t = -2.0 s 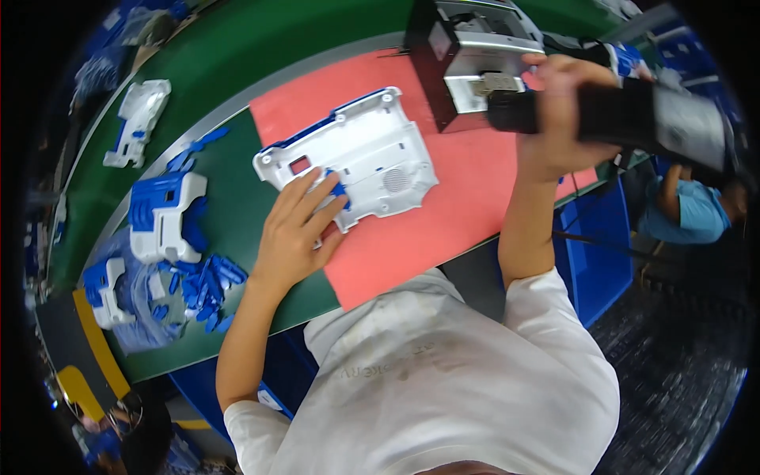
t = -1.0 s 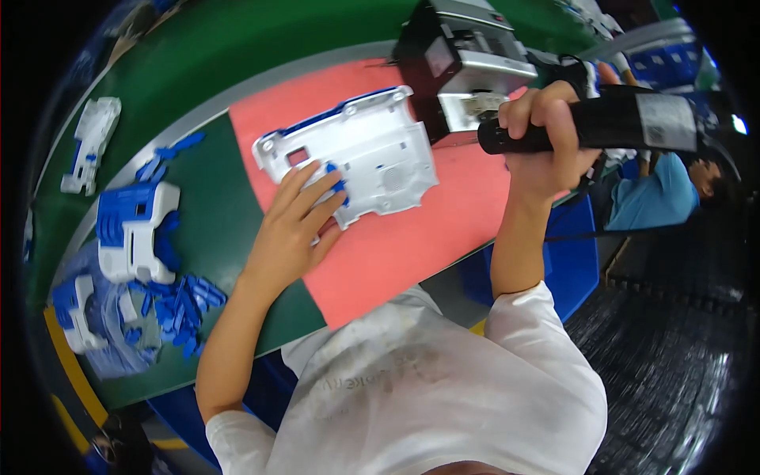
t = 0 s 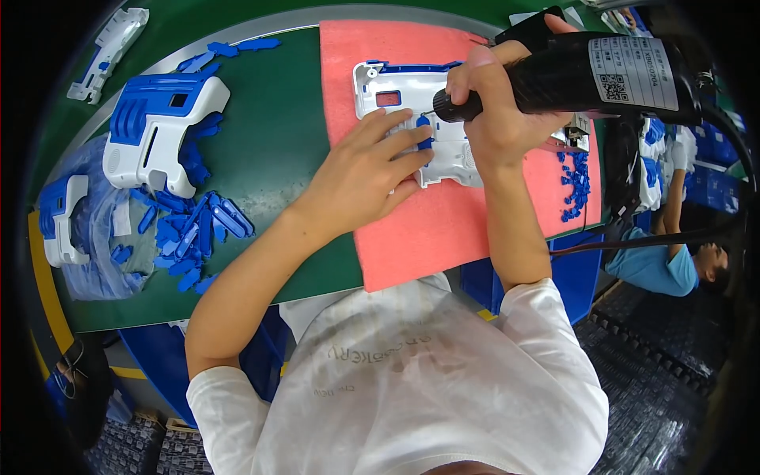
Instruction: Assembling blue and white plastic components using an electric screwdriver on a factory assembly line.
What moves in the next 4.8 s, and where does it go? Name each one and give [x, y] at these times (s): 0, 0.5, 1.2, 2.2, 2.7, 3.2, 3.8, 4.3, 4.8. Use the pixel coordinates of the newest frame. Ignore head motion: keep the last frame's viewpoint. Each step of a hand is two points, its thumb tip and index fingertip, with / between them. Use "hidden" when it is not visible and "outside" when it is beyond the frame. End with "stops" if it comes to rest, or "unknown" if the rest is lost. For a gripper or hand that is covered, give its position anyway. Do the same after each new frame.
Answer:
black electric screwdriver: [564, 78] [551, 73] [669, 168] [575, 110] [571, 122] [561, 123] [675, 202] [663, 172] [575, 115]
right hand: [474, 57]/[548, 20] [447, 60]/[506, 19] [646, 130]/[681, 134] [480, 81]/[494, 104] [488, 95]/[559, 54] [479, 100]/[543, 66] [659, 154]/[672, 155] [634, 133]/[640, 144] [476, 94]/[549, 50]

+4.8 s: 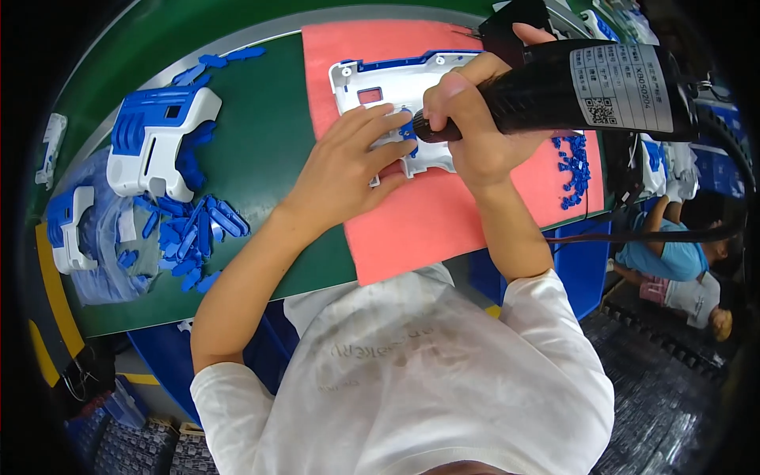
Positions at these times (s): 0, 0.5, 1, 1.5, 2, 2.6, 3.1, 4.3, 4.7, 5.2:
black electric screwdriver: [552, 90] [527, 91] [524, 100] [651, 155] [661, 144] [549, 111] [539, 136] [635, 150] [606, 121] [631, 158]
white and blue plastic shell: [407, 110] [407, 110] [407, 110] [407, 110] [407, 110] [407, 110] [407, 110] outside outside outside
left hand: [397, 174]/[408, 146] [399, 174]/[407, 147] [396, 175]/[405, 150] [391, 177]/[404, 147] [384, 174]/[405, 140] [399, 176]/[419, 148] [397, 176]/[407, 148] [319, 9]/[320, 23] [298, 20]/outside outside
right hand: [448, 80]/[517, 27] [420, 82]/[441, 97] [423, 93]/[470, 41] [618, 111]/[671, 104] [625, 109]/[661, 100] [456, 101]/[515, 38] [435, 125]/[492, 70] [580, 132]/[612, 93] [537, 107]/[567, 81] [552, 145]/[588, 117]

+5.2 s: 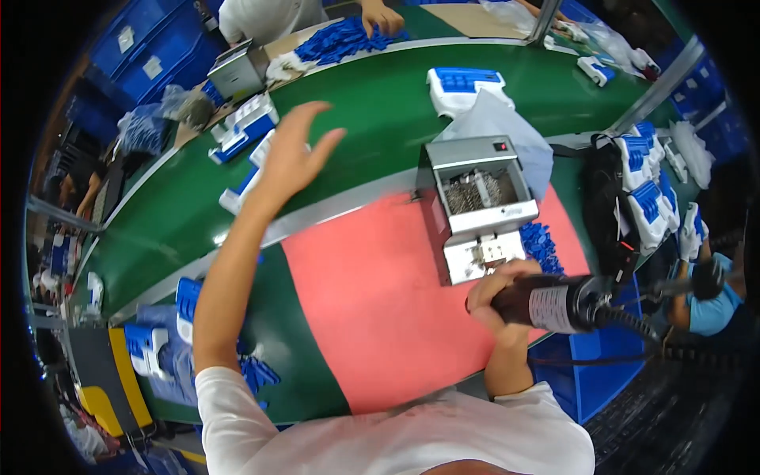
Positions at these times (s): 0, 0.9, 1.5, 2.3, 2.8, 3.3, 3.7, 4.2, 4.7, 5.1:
black electric screwdriver: [540, 303] [526, 301] [446, 272] stops
white and blue plastic shell: [469, 90] [416, 91] [279, 235] [370, 321] [371, 327] [371, 333] stops
long blue plastic strip: hidden hidden hidden hidden [303, 370] [324, 386] [314, 359] [321, 345] [327, 342] [315, 369]
small blue plastic clip: hidden hidden hidden hidden hidden [519, 253] [425, 340] [342, 327] [343, 326] hidden
left hand: [341, 142]/[328, 107] [408, 113]/[385, 83] [209, 298]/[278, 233] [264, 388]/[266, 373] [299, 364]/[300, 361] [326, 378]/[322, 375] [322, 353]/[318, 344] [333, 339]/[335, 327] [327, 341]/[329, 326] [309, 354]/[318, 347]
right hand: [465, 311]/[503, 264] [453, 304]/[485, 268] [437, 358]/[480, 316] [496, 293]/[498, 278] [513, 265]/[518, 254] [519, 258]/[526, 251] [437, 346]/[433, 333] [360, 334]/[356, 328] [360, 337]/[353, 326] [331, 367]/[312, 354]

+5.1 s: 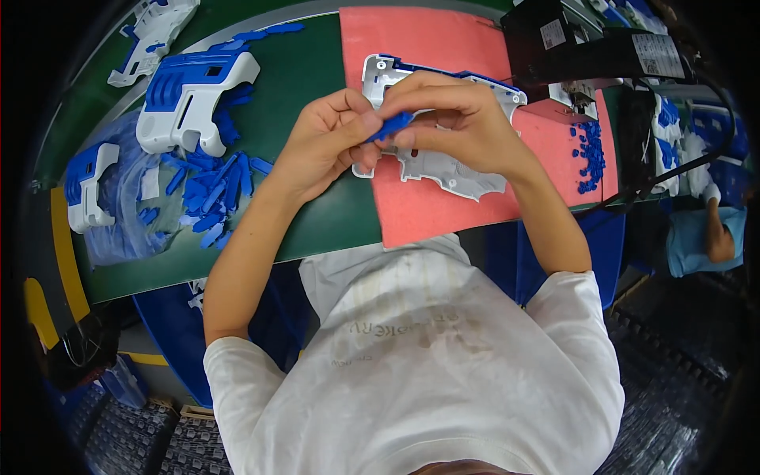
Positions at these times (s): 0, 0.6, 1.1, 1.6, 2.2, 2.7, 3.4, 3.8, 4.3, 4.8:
black electric screwdriver: [600, 62] [600, 62] [624, 49] [679, 127] [639, 85] [547, 28] [554, 36] [664, 109] [585, 65] [564, 67]
white and blue plastic shell: [439, 126] [439, 126] [438, 126] [445, 93] stops
long blue plastic strip: [389, 126] [417, 136] [420, 139] [443, 108] stops
left hand: [370, 117]/[379, 116] [398, 185]/[408, 154] [390, 182]/[412, 151] [418, 148]/[435, 115] [423, 149]/[438, 119] unknown
right hand: [401, 138]/[382, 111] [423, 134]/[419, 118] [573, 50]/[609, 47] [656, 88]/[688, 96] [592, 40]/[616, 48] [482, 11]/[494, 33] [487, 27]/[530, 15] [632, 78]/[664, 77] [515, 49]/[576, 17] [493, 53]/[546, 16]

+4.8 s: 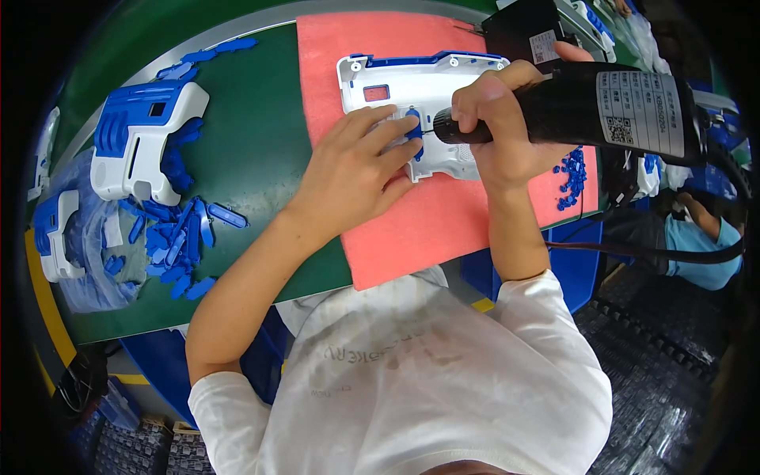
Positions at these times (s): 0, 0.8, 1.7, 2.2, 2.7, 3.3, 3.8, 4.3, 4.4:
black electric screwdriver: [570, 107] [679, 172] [563, 101] [539, 97] [581, 117] [659, 147] [613, 137] [571, 131] [565, 130]
left hand: [400, 174]/[410, 146] [400, 178]/[410, 146] [404, 177]/[412, 146] [402, 177]/[409, 148] [405, 176]/[408, 145] [400, 173]/[408, 141] [406, 178]/[427, 138] [403, 178]/[420, 150] [403, 179]/[419, 151]
right hand: [482, 80]/[551, 37] [660, 130]/[674, 137] [470, 80]/[547, 36] [437, 85]/[506, 34] [490, 91]/[564, 64] [637, 118]/[667, 113] [537, 105]/[571, 81] [474, 111]/[522, 89] [471, 114]/[538, 61]

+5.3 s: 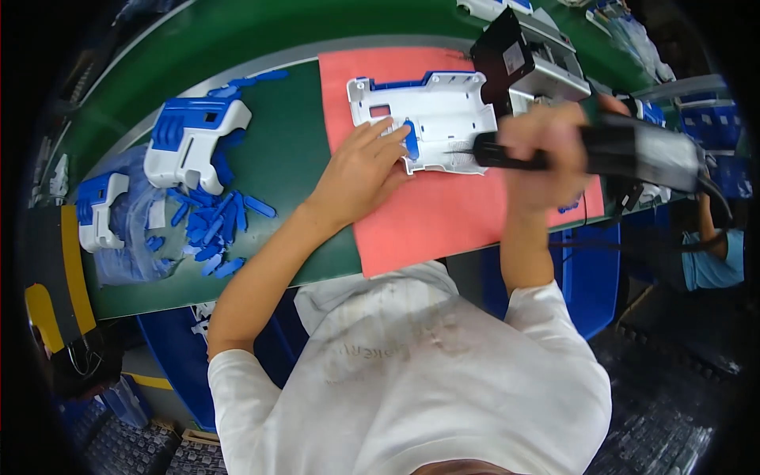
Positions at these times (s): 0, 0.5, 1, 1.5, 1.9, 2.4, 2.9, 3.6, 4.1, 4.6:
black electric screwdriver: [594, 148] [591, 136] [597, 141] [576, 79] stops
white and blue plastic shell: [424, 121] [363, 14] [249, 26] stops
white and blue plastic shell: [493, 7] [493, 7] [493, 7] outside [399, 41] [397, 130] [390, 137] stops
long blue plastic strip: [411, 140] [319, 63] [260, 25] stops
long blue plastic strip: hidden hidden hidden hidden hidden hidden hidden [344, 161] [378, 160] [381, 153]
small blue plastic clip: hidden hidden hidden hidden hidden hidden [422, 150] [349, 147] hidden hidden
left hand: [403, 175]/[406, 148] [345, 27]/[328, 33] [414, 12]/outside [454, 14]/outside outside/[369, 9] [380, 155]/[386, 149] [337, 222]/[341, 210] [335, 169]/[337, 156] [364, 195]/[367, 161] [364, 197]/[379, 164]
right hand: [566, 135]/[603, 92] [530, 133]/[571, 93] [523, 140]/[568, 114] [567, 165]/[594, 153] [550, 172]/[560, 157] [568, 153]/[566, 149] [441, 151]/[431, 144] [364, 164]/[351, 141] [376, 150]/[376, 137] [420, 121]/[425, 98]

